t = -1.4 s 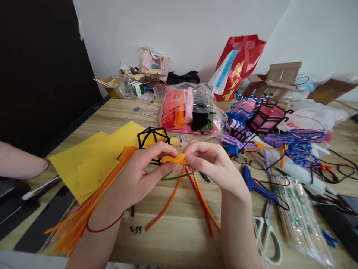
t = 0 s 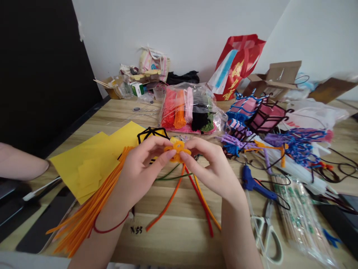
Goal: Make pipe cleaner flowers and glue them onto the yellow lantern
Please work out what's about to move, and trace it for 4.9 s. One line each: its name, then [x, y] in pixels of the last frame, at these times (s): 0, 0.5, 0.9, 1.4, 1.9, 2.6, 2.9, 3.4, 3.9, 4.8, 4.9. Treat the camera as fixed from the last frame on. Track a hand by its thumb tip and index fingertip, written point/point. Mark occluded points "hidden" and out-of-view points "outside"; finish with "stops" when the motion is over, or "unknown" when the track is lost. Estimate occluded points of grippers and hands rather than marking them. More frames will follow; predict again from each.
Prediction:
orange pipe cleaner flower: [177, 150] [172, 145] [179, 150] [176, 169] [176, 164] [173, 162] [172, 172] [172, 164] [176, 166] stops
left hand: [177, 152]/[173, 149] [166, 141]/[167, 139] [174, 156]/[175, 153] [178, 159]/[177, 164] [175, 161]/[173, 162] [165, 155]/[166, 155] [167, 163]/[168, 163] [169, 161]/[166, 157] [169, 155]/[171, 156] [169, 152]/[171, 152] [168, 152]/[171, 153]
right hand: [180, 154]/[180, 159] [175, 147]/[175, 153] [177, 153]/[180, 148] [177, 177]/[185, 161] [177, 167]/[182, 151] [180, 168]/[174, 150] [170, 182]/[177, 162] [171, 166]/[161, 162] [172, 165]/[166, 165] [175, 160]/[166, 163] [175, 161]/[168, 164]

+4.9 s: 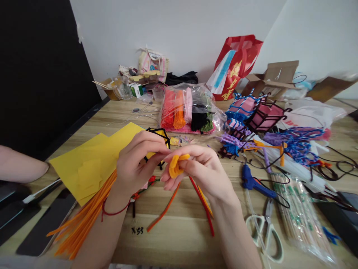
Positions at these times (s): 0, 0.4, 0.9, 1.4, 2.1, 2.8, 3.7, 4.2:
orange pipe cleaner flower: [177, 164] [178, 162] [175, 159] [174, 150] [180, 153] [183, 157] [183, 154] [183, 151]
left hand: [168, 152]/[171, 153] [167, 150]/[171, 153] [168, 151]/[170, 152] [154, 145]/[165, 134] [164, 157]/[171, 152] [169, 168]/[174, 165] [165, 164]/[174, 160] [172, 157]/[176, 156]
right hand: [176, 161]/[168, 164] [175, 158]/[169, 159] [174, 157]/[166, 155] [180, 159]/[165, 141] [183, 150]/[170, 146] [180, 152]/[179, 153] [181, 157]/[181, 149] [180, 152]/[179, 147]

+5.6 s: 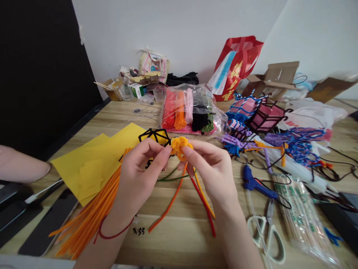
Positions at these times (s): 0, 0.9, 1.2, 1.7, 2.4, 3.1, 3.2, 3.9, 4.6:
orange pipe cleaner flower: [181, 148] [184, 155] [185, 151] [188, 151] [186, 154] [180, 152] [178, 153] [182, 153] [185, 153]
left hand: [169, 147]/[166, 161] [174, 151]/[176, 148] [177, 157]/[178, 153] [187, 167]/[186, 152] [167, 163]/[182, 159] [172, 153]/[168, 161] [171, 151]/[164, 164] [168, 159]/[178, 152] [168, 157]/[184, 153]
right hand: [180, 149]/[178, 145] [183, 158]/[179, 151] [182, 155]/[185, 151] [186, 150]/[187, 152] [183, 161]/[184, 155] [181, 155]/[183, 150] [179, 156]/[179, 150] [183, 152]/[183, 149] [184, 155]/[185, 149]

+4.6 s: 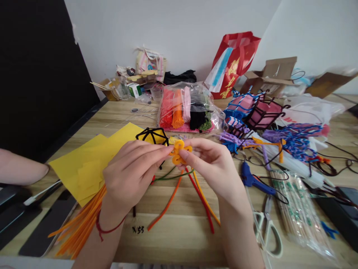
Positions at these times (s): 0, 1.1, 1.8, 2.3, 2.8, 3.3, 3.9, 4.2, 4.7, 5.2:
orange pipe cleaner flower: [180, 152] [175, 150] [179, 151] [178, 149] [177, 148] [171, 146] [175, 153] [175, 155] [178, 156] [172, 152]
left hand: [163, 156]/[178, 151] [166, 149]/[168, 153] [161, 157]/[173, 152] [160, 156]/[173, 154] [157, 152]/[171, 152] [166, 151]/[164, 155] [161, 155]/[171, 149] [158, 159]/[169, 155] [160, 161]/[174, 158] [169, 149]/[168, 154]
right hand: [177, 153]/[180, 148] [174, 149]/[175, 148] [178, 149]/[178, 147] [173, 154]/[175, 150] [174, 154]/[178, 146] [176, 152]/[166, 148] [173, 154]/[172, 151] [173, 153]/[175, 149] [177, 158]/[177, 154] [175, 156]/[168, 153]

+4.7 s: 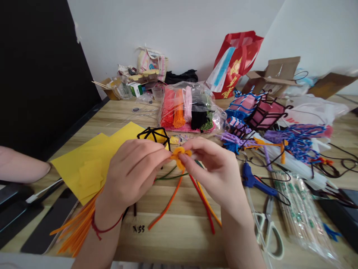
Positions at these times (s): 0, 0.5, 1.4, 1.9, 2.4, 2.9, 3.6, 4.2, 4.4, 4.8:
orange pipe cleaner flower: [180, 155] [174, 152] [173, 148] [161, 144] [164, 145] [176, 149] [187, 144] [202, 145] [194, 142] [192, 140]
left hand: [162, 160]/[176, 158] [171, 149]/[170, 154] [156, 144]/[169, 153] [162, 145]/[162, 150] [163, 151]/[162, 151] [174, 154]/[172, 157] [184, 148]/[186, 150] [200, 149]/[203, 148] [191, 143]/[196, 146] [188, 143]/[190, 148]
right hand: [180, 157]/[180, 153] [178, 155]/[171, 152] [174, 147]/[180, 151] [217, 119]/[168, 130] [210, 124]/[165, 125] [205, 129]/[181, 138] [194, 149]/[183, 140] [203, 148]/[200, 143] [201, 145]/[192, 145] [196, 146]/[187, 149]

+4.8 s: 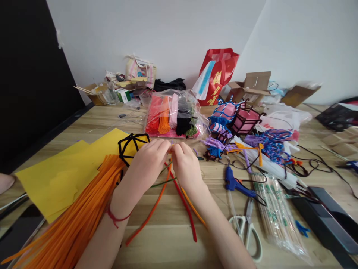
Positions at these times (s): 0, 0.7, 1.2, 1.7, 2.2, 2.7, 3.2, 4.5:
orange pipe cleaner flower: [171, 146] [167, 142] [165, 141] [161, 139] [169, 143] [180, 143] [187, 142] [178, 151]
left hand: [167, 150]/[169, 154] [166, 141]/[165, 142] [162, 142]/[163, 141] [160, 139]/[163, 137] [163, 143]/[166, 143] [175, 150]/[183, 138] [178, 161]/[189, 133] [174, 149]/[172, 152]
right hand: [176, 152]/[168, 155] [179, 147]/[171, 141] [174, 152]/[165, 131] [170, 153]/[165, 132] [172, 154]/[174, 131] [179, 145]/[179, 138] [182, 143]/[185, 142] [177, 152]/[181, 149]

